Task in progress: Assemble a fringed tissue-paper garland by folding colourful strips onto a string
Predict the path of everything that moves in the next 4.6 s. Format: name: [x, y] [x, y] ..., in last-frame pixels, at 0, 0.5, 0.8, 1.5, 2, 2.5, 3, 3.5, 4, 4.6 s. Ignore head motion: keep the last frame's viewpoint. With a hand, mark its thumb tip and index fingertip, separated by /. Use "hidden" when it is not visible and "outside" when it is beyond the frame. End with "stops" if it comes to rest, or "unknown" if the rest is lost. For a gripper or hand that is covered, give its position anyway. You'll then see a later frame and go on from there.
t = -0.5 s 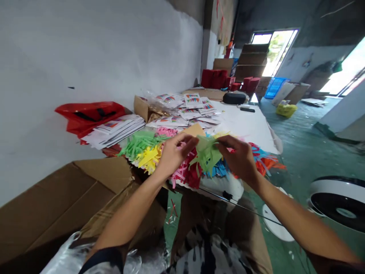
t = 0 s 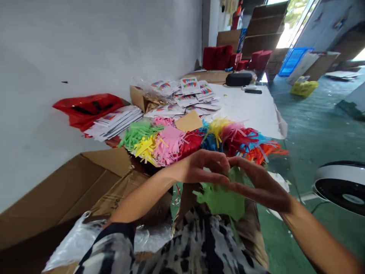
green fringed tissue-paper sheet: [222, 198] [234, 144] [228, 165] [227, 176] [226, 175] [224, 175] [224, 171] [222, 177] stops
left hand: [229, 183]/[223, 175] [209, 148]/[213, 145] [197, 165]/[211, 151] [203, 179]/[214, 163] [217, 176]/[215, 177] [214, 173]/[215, 173] [213, 166]/[217, 166] [214, 181]/[221, 171] [214, 179]/[216, 182] [214, 169]/[210, 172]
right hand: [231, 183]/[223, 164] [253, 147]/[250, 148] [236, 184]/[225, 181] [234, 191]/[227, 186] [236, 182]/[235, 184] [235, 178]/[237, 180] [234, 176]/[233, 178] [232, 183]/[230, 186] [230, 186]/[229, 184] [232, 178]/[234, 181]

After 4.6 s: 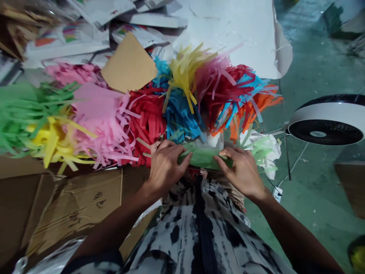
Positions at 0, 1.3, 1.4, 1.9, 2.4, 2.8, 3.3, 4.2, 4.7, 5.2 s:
left hand: [190, 153]/[185, 157] [193, 171]/[200, 163] [176, 165]/[181, 161] [200, 174]/[207, 167] [197, 159]/[194, 159] [196, 153]/[192, 155] [189, 162]/[202, 161] [203, 163]/[205, 160] [196, 154]/[191, 156] [201, 163]/[206, 160]
right hand: [216, 157]/[218, 158] [217, 168]/[215, 161] [215, 169]/[215, 161] [220, 172]/[217, 169] [224, 160]/[222, 159] [222, 157]/[221, 155] [222, 166]/[213, 159] [218, 161]/[217, 161] [217, 155]/[221, 157] [217, 163]/[211, 160]

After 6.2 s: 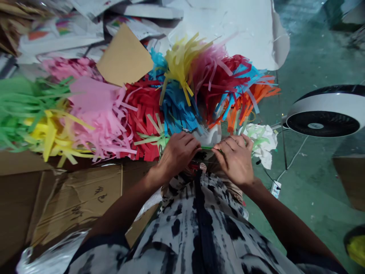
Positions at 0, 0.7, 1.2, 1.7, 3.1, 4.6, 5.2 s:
green fringed tissue-paper sheet: [206, 148] [205, 151] [202, 157] [201, 189] [176, 152] [169, 78] [174, 83]
left hand: [202, 148]/[198, 148] [198, 160]/[205, 153] [200, 164]/[203, 160] [229, 177]/[219, 168] [196, 117]/[190, 119] [176, 6]/[174, 21] [205, 65]/[210, 66]
right hand: [214, 148]/[215, 149] [213, 155]/[206, 152] [211, 158]/[203, 160] [230, 147]/[225, 150] [188, 110]/[190, 108] [196, 27]/[195, 29] [223, 59]/[209, 57]

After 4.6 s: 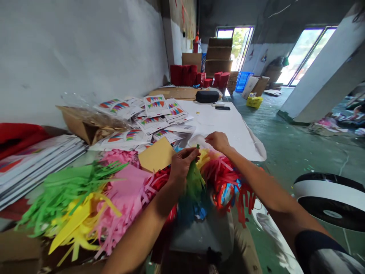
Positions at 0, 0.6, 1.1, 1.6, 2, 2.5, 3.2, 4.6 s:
green fringed tissue-paper sheet: [194, 179] [205, 198] [224, 226] [236, 230] [234, 237] [228, 228] [222, 232] [191, 154]
small twist tie: hidden [224, 193] [251, 232] [254, 233] [256, 235] [256, 232] hidden hidden
left hand: [202, 150]/[198, 149] [224, 199]/[226, 198] [249, 235]/[252, 234] [253, 242]/[258, 242] [254, 243]/[259, 248] [253, 241]/[248, 234] [243, 238]/[238, 237] [127, 227]/[133, 229]
right hand: [207, 141]/[206, 140] [232, 195]/[225, 191] [257, 234]/[246, 232] [262, 239]/[255, 244] [260, 243]/[257, 240] [261, 236]/[258, 237] [249, 242]/[242, 231] [200, 180]/[190, 174]

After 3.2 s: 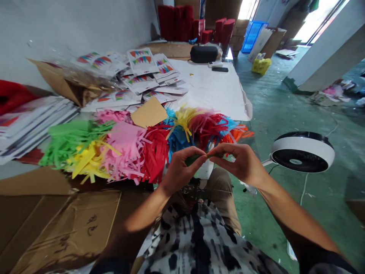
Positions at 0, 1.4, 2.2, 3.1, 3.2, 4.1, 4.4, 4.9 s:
green fringed tissue-paper sheet: [195, 159] [178, 107] [173, 121] stops
green fringed tissue-paper sheet: hidden [37, 139] [48, 131] [36, 76] [40, 72] [39, 92] [27, 86] outside
left hand: [207, 157]/[205, 159] [122, 158]/[128, 160] [18, 98]/[27, 116] outside outside [1, 62]/[24, 72] [77, 132]/[74, 123] [70, 127]/[60, 115]
right hand: [210, 159]/[208, 155] [181, 127]/[172, 121] [169, 143]/[163, 142] [174, 154]/[167, 152] [172, 155]/[165, 154] [45, 81]/[70, 84] [40, 73]/[73, 83] outside/[57, 13]

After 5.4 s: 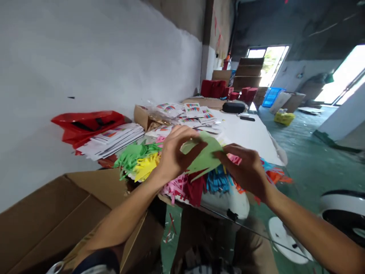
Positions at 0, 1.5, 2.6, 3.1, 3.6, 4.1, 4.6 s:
green fringed tissue-paper sheet: [204, 152] [243, 204] [247, 203] [236, 196] [233, 196] [232, 194] [240, 197]
left hand: [207, 145]/[200, 144] [246, 240]/[250, 211] [231, 219]/[237, 211] [225, 209]/[225, 208] [221, 200]/[216, 206] [220, 195]/[215, 195] [240, 227]/[242, 211]
right hand: [218, 152]/[216, 155] [245, 199]/[244, 194] [304, 228]/[297, 202] [248, 213]/[243, 214] [243, 203]/[247, 210] [241, 200]/[247, 209] [261, 200]/[259, 196]

